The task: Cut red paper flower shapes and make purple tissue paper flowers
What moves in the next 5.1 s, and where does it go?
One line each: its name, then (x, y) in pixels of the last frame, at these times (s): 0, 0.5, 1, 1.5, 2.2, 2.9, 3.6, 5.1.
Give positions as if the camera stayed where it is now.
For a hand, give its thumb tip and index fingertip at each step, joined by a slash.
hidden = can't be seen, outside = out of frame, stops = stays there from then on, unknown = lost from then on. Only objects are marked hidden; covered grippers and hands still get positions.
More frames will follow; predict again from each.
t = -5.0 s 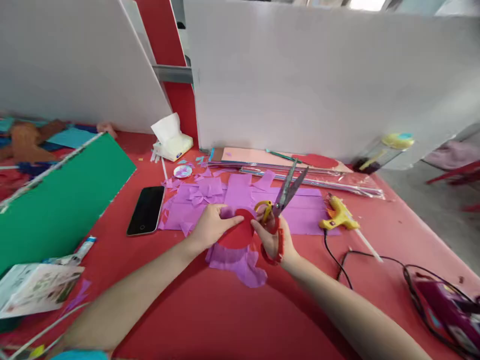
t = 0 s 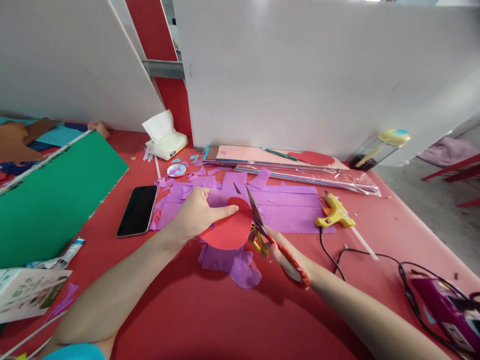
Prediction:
left hand: (242, 208)/(240, 211) (241, 208)/(240, 211) (241, 209)/(233, 216) (241, 209)/(227, 214) (235, 207)/(233, 204) (239, 213)/(237, 209) (239, 213)/(232, 204) (237, 213)/(231, 203)

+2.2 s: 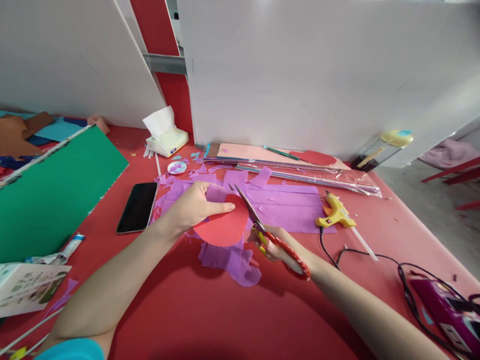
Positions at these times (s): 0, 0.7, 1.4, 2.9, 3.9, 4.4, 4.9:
scissors with red and yellow handles: (260, 227) (259, 227) (259, 226) (260, 229) (266, 215) (277, 216) (293, 206)
red paper flower cutout with purple tissue backing: (224, 223) (227, 228) (228, 227) (225, 226) (229, 243) (238, 256) (251, 230)
left hand: (236, 206)/(234, 202) (240, 211)/(238, 208) (240, 211)/(233, 203) (238, 211)/(232, 201) (243, 234)/(245, 234) (253, 242)/(257, 232) (243, 228)/(238, 217)
right hand: (263, 244)/(256, 248) (269, 244)/(253, 243) (260, 242)/(267, 248) (268, 236)/(269, 253) (272, 221)/(262, 236) (255, 241)/(261, 232) (269, 223)/(276, 216)

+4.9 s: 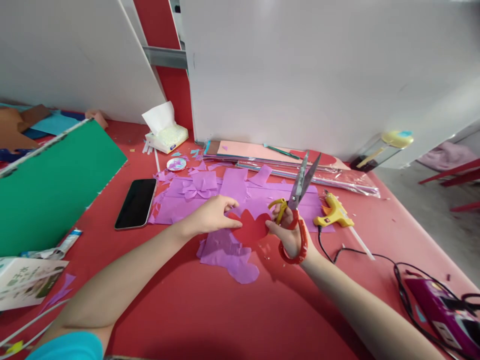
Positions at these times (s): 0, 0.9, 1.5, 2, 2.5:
scissors with red and yellow handles: (293, 205) (288, 209) (288, 208) (281, 205) (266, 209)
red paper flower cutout with purple tissue backing: (250, 228) (251, 223) (251, 221) (244, 216) (231, 191)
left hand: (242, 225)/(238, 214) (253, 217)/(248, 218) (254, 220)/(251, 218) unknown
right hand: (268, 221)/(275, 215) (266, 222)/(275, 219) (266, 222)/(273, 218) (262, 218)/(266, 212) (266, 227)/(258, 218)

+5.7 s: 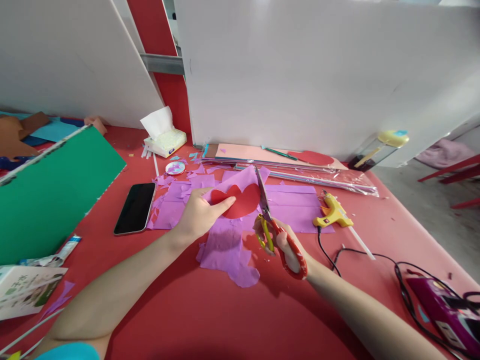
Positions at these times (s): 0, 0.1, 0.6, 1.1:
left hand: (236, 198)/(230, 205) (235, 198)/(230, 205) (234, 198)/(223, 206) (230, 198)/(218, 201)
right hand: (281, 231)/(258, 232) (282, 232)/(259, 233) (276, 227)/(264, 239) (267, 227)/(264, 239)

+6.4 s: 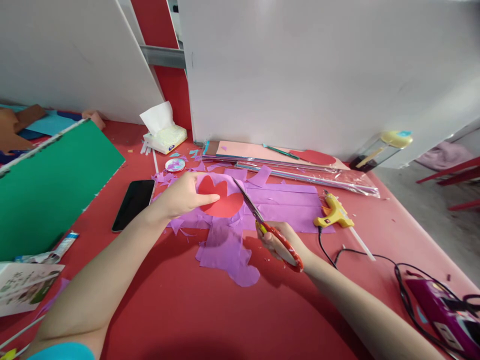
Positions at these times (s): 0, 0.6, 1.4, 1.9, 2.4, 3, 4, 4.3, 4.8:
scissors with red and yellow handles: (260, 220) (258, 220) (259, 219) (260, 220) (267, 217) (273, 215) (286, 216) (288, 217) (290, 214)
red paper flower cutout with purple tissue backing: (221, 198) (219, 198) (222, 205) (229, 216) (229, 216) (239, 227) (247, 221) (250, 219) (248, 213)
left hand: (220, 196)/(215, 193) (219, 196)/(213, 193) (222, 202)/(216, 195) (228, 210)/(227, 195) (227, 212)/(229, 197) (239, 223)/(238, 214) (241, 221)/(236, 214) (243, 214)/(237, 215) (244, 215)/(239, 214)
right hand: (257, 233)/(267, 242) (256, 232)/(260, 240) (282, 243)/(264, 242) (277, 242)/(263, 244) unknown

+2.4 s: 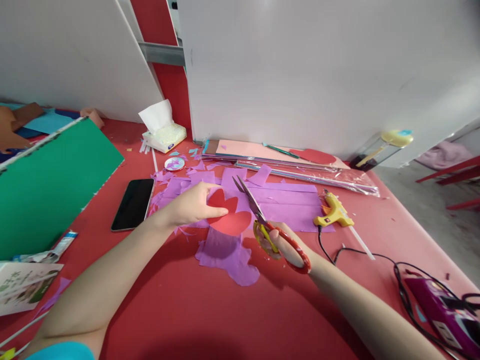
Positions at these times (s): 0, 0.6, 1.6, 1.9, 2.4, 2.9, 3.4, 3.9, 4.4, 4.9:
scissors with red and yellow handles: (267, 217) (273, 214) (286, 215) (288, 216) (290, 213) (290, 214) (289, 214) (284, 217) (291, 214) (294, 213)
red paper flower cutout with purple tissue backing: (229, 215) (239, 226) (246, 220) (249, 218) (248, 212) (248, 212) (249, 217) (250, 233) (255, 226) (256, 223)
left hand: (227, 211)/(228, 196) (239, 222)/(238, 213) (240, 220)/(236, 213) (242, 213)/(237, 214) (243, 214)/(239, 213) (243, 213)/(234, 214) (244, 218)/(237, 218) (242, 230)/(238, 227) (246, 224)/(250, 206) (251, 232)/(257, 231)

